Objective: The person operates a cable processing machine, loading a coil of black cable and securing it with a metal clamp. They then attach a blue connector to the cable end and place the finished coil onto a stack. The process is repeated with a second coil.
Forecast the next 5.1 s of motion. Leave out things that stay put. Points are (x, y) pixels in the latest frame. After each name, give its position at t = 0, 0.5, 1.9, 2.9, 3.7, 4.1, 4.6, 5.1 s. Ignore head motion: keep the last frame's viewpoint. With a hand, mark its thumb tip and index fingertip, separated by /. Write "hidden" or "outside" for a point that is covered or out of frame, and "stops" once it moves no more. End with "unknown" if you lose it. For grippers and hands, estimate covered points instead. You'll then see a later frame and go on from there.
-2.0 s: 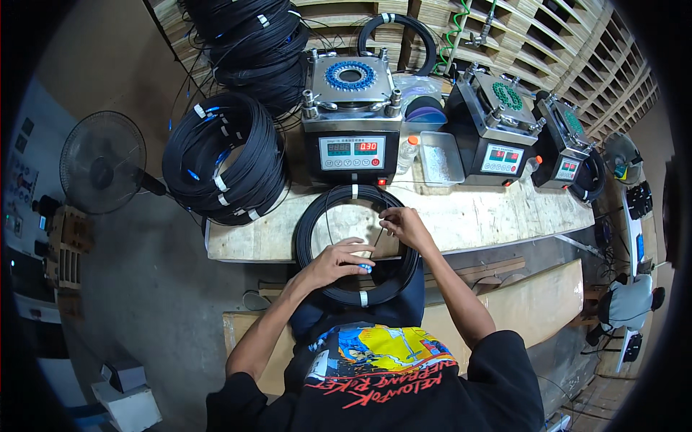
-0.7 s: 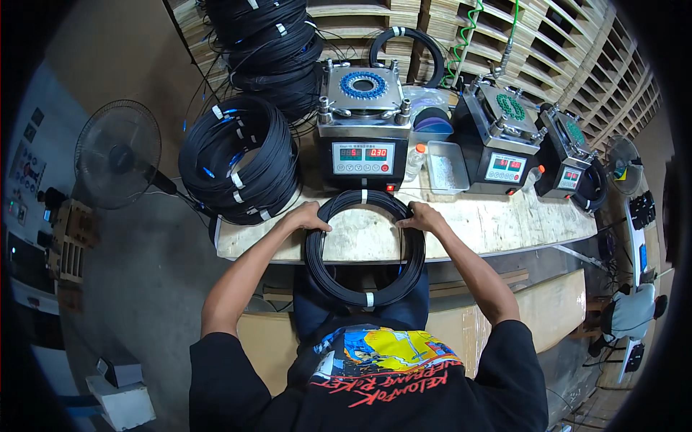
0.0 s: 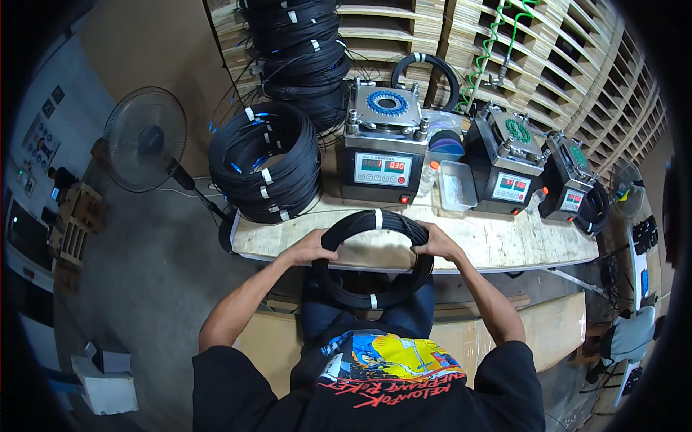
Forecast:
black cable coil with blue connectors: (375, 259) (314, 217) (257, 140) stops
left hand: (335, 258)/(340, 241) (252, 276)/(243, 221) (217, 176)/(231, 168) (226, 182)/(246, 159) (224, 192)/(245, 165) (222, 183)/(251, 165) (226, 195)/(246, 170) (227, 191)/(245, 171)
right hand: (413, 250)/(408, 231) (405, 230)/(389, 177) (321, 131)/(303, 133) (308, 118)/(296, 122) (292, 123)/(298, 102) (299, 118)/(304, 98) (315, 124)/(322, 118) (329, 140)/(328, 140)

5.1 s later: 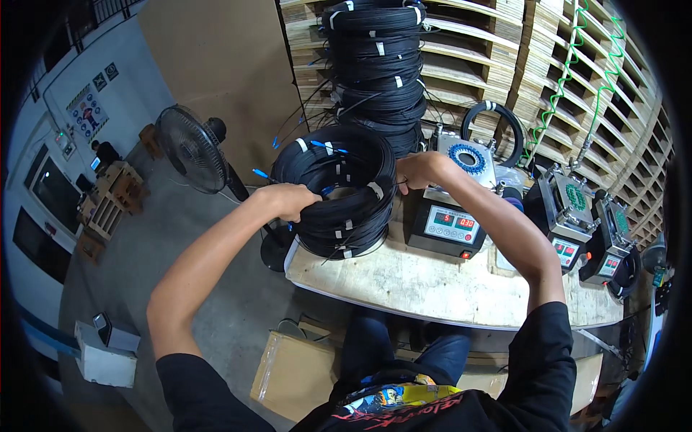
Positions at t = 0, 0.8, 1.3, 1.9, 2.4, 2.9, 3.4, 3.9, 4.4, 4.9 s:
left hand: (296, 222)/(317, 204) (292, 166)/(272, 154) (288, 170)/(273, 162) (294, 177)/(280, 164) (295, 182)/(283, 149) (290, 174)/(280, 143) (294, 160)/(284, 145) (287, 162)/(281, 142) (286, 165)/(289, 144) (275, 166)/(276, 139)
right hand: (408, 188)/(405, 186) (361, 154)/(383, 130) (375, 154)/(378, 137) (379, 161)/(385, 137) (379, 162)/(385, 136) (379, 156)/(379, 134) (369, 149)/(382, 130) (371, 134)/(385, 129) (396, 144)/(398, 133) (389, 144)/(382, 142)

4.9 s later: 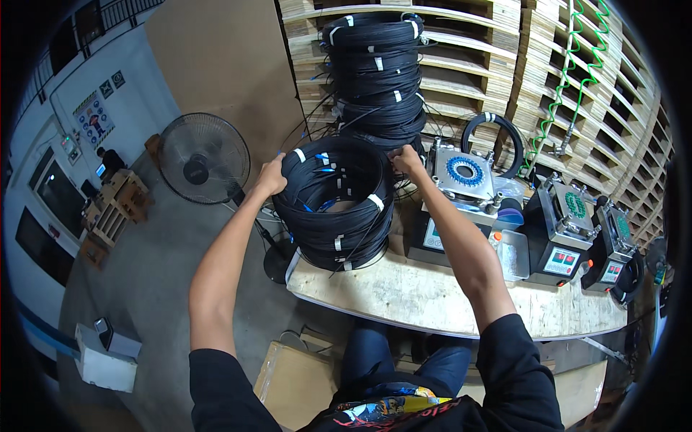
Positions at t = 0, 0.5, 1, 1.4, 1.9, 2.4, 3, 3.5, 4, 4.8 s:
black cable coil with blue connectors: (631, 278) (631, 278) (631, 278) (631, 278) (631, 278) (631, 278) (631, 278) (632, 273) (639, 277) (646, 295)
left hand: (282, 178)/(284, 151) (290, 175)/(289, 151) (349, 158)/(353, 142) (492, 203)/(496, 194) (535, 348)/(538, 345) (601, 311)/(603, 309) (610, 312)/(616, 299) (615, 304)/(618, 297) (639, 269)/(642, 260) (639, 284)/(646, 273)
right hand: (394, 158)/(387, 156) (395, 158)/(391, 149) (411, 162)/(410, 159) (518, 196)/(513, 180) (578, 343)/(578, 336) (606, 350)/(605, 344) (627, 309)/(626, 303) (634, 271)/(638, 262) (638, 268)/(638, 262) (643, 303)/(652, 289)

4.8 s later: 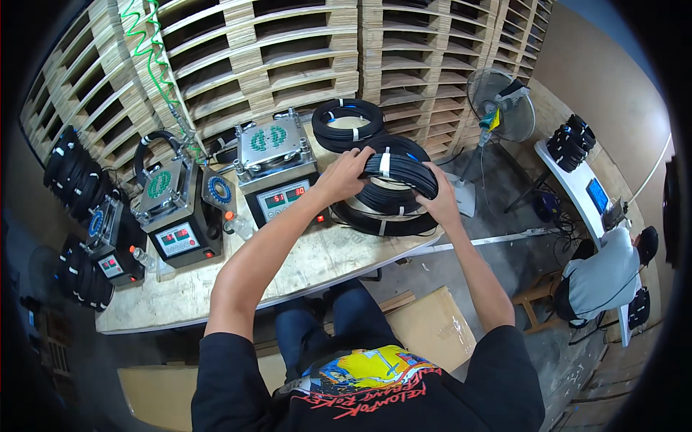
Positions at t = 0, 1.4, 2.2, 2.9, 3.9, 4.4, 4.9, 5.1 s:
black cable coil with blue connectors: (394, 186) (291, 228) (275, 175) stops
left hand: (365, 178)/(371, 154) (251, 245)/(232, 229) (224, 165)/(217, 162) (216, 182)/(219, 181) (227, 186)/(227, 182) stops
right hand: (418, 194)/(427, 163) (340, 220)/(342, 190) (324, 131)/(323, 128) (328, 153)/(328, 138) (319, 155)/(318, 138) (302, 142)/(302, 129) (306, 134)/(307, 128) (312, 139)/(310, 129)

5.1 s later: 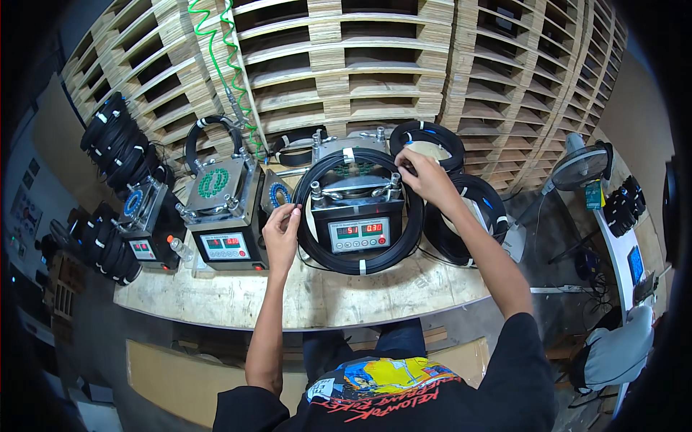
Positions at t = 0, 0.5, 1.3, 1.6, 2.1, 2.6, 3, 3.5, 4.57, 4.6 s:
left hand: (297, 211)/(297, 207) (296, 214)/(297, 209) (285, 216)/(286, 210) (271, 201)/(271, 195) (293, 192)/(290, 179) (294, 182)/(294, 172) (280, 190)/(280, 180) (285, 176)/(281, 157) (359, 180)/(362, 176) (360, 181)/(362, 178)
right hand: (401, 174)/(401, 162) (406, 199)/(401, 163) (420, 193)/(425, 189) (415, 163)/(416, 165) (417, 183)/(412, 179) (425, 171)/(420, 167) (450, 165)/(451, 153) (426, 147)/(424, 126) (362, 191)/(355, 189) (363, 192)/(356, 190)

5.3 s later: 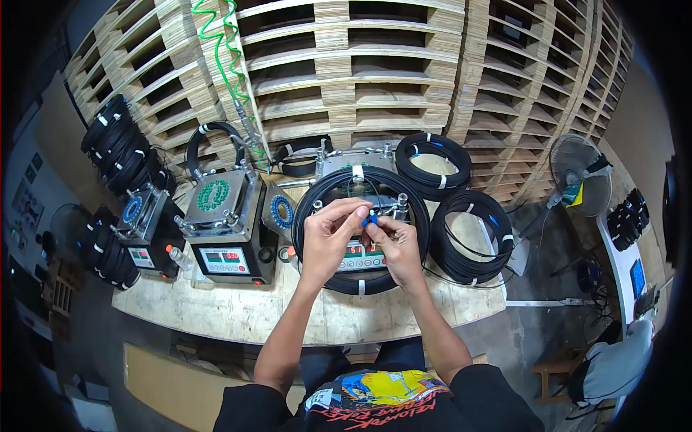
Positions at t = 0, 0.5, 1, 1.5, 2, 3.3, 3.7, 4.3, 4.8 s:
left hand: (362, 209)/(368, 203) (344, 193)/(345, 199) (258, 231)/(263, 231) (194, 255)/(193, 256) (241, 192)/(237, 180) (334, 145)/(334, 143) (339, 160)/(342, 157) stops
right hand: (368, 227)/(362, 230) (367, 230)/(359, 231) (396, 222)/(389, 219) (410, 214)/(401, 211) (394, 168)/(386, 166) (374, 153)/(365, 147) (373, 168)/(367, 162) (369, 165)/(361, 162) (366, 167)/(370, 165)

